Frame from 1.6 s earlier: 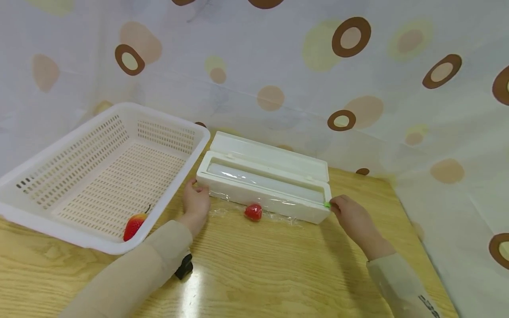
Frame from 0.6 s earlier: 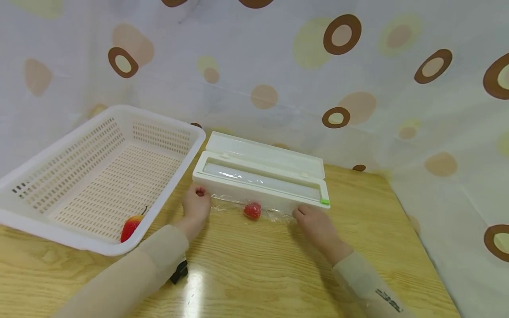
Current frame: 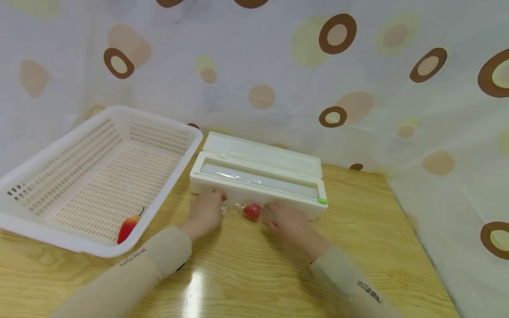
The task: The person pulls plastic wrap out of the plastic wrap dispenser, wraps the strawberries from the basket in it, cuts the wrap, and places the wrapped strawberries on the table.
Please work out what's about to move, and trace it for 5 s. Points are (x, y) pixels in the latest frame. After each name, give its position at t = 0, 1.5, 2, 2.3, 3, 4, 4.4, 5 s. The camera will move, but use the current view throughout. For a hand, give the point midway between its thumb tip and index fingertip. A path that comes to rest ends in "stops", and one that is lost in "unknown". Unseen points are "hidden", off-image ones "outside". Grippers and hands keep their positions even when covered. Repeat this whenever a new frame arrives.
small red strawberry in plastic wrap: (251, 212) (255, 196) (259, 193) (257, 194) (256, 193) (260, 195) (275, 184) (347, 189)
left hand: (231, 204) (264, 194) (264, 191) (262, 192) (261, 184) (264, 186) (265, 180) (233, 162)
right hand: (271, 213) (274, 187) (272, 184) (270, 185) (267, 185) (268, 186) (286, 179) (353, 183)

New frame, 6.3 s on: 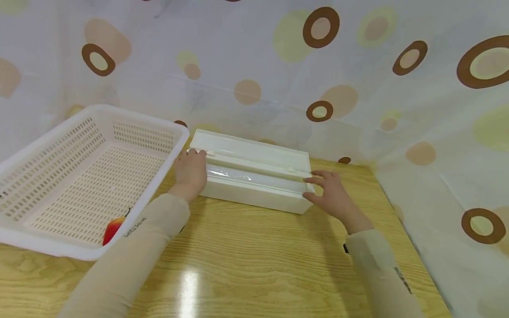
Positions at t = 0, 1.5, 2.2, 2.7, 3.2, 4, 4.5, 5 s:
sheet of clear plastic wrap: hidden hidden (250, 173) (250, 171) (251, 169) (253, 164) (254, 160) (254, 158)
left hand: (211, 162) (205, 166) (203, 161) (204, 155) (203, 149) (205, 131) (204, 122) (202, 114)
right hand: (309, 186) (307, 190) (307, 172) (306, 171) (312, 163) (320, 151) (326, 145) (333, 142)

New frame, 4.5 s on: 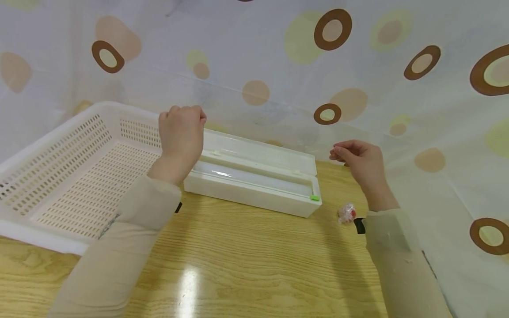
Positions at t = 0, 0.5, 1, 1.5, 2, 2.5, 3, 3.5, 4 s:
sheet of clear plastic wrap: (261, 162) (261, 160) (262, 165) (258, 183) (248, 217) (245, 230) stops
left hand: (212, 121) (211, 114) (203, 122) (193, 165) (179, 231) (174, 255) (180, 255) stops
right hand: (335, 148) (343, 145) (354, 156) (351, 204) (327, 248) (311, 265) (307, 268) (305, 268) (304, 271)

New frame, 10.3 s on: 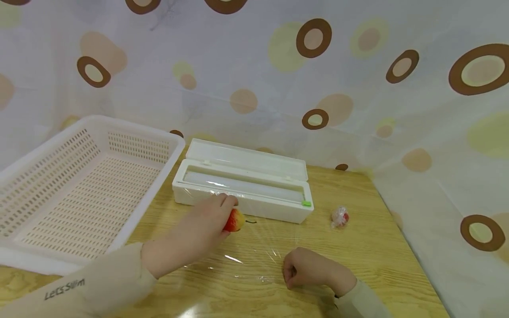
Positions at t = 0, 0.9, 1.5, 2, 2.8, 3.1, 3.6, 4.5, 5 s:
red and yellow strawberry with stem: (233, 221) (242, 243) (241, 245) (242, 245) (240, 245) (239, 245) (239, 244) stops
sheet of clear plastic wrap: (241, 243) (243, 238) (243, 235) (243, 230) (243, 229) (243, 227) stops
left hand: (238, 215) (246, 241) (249, 257) (244, 248) (242, 242) (242, 243) (241, 244) (245, 236) (245, 234)
right hand: (292, 280) (295, 284) (294, 273) (299, 253) (295, 235) (265, 234) (257, 236) (255, 243) (249, 242)

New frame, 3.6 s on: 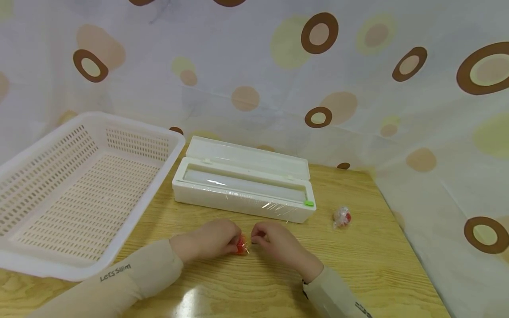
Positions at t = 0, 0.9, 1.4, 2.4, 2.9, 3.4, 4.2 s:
left hand: (242, 244) (246, 236) (246, 234) (237, 235) (229, 235) stops

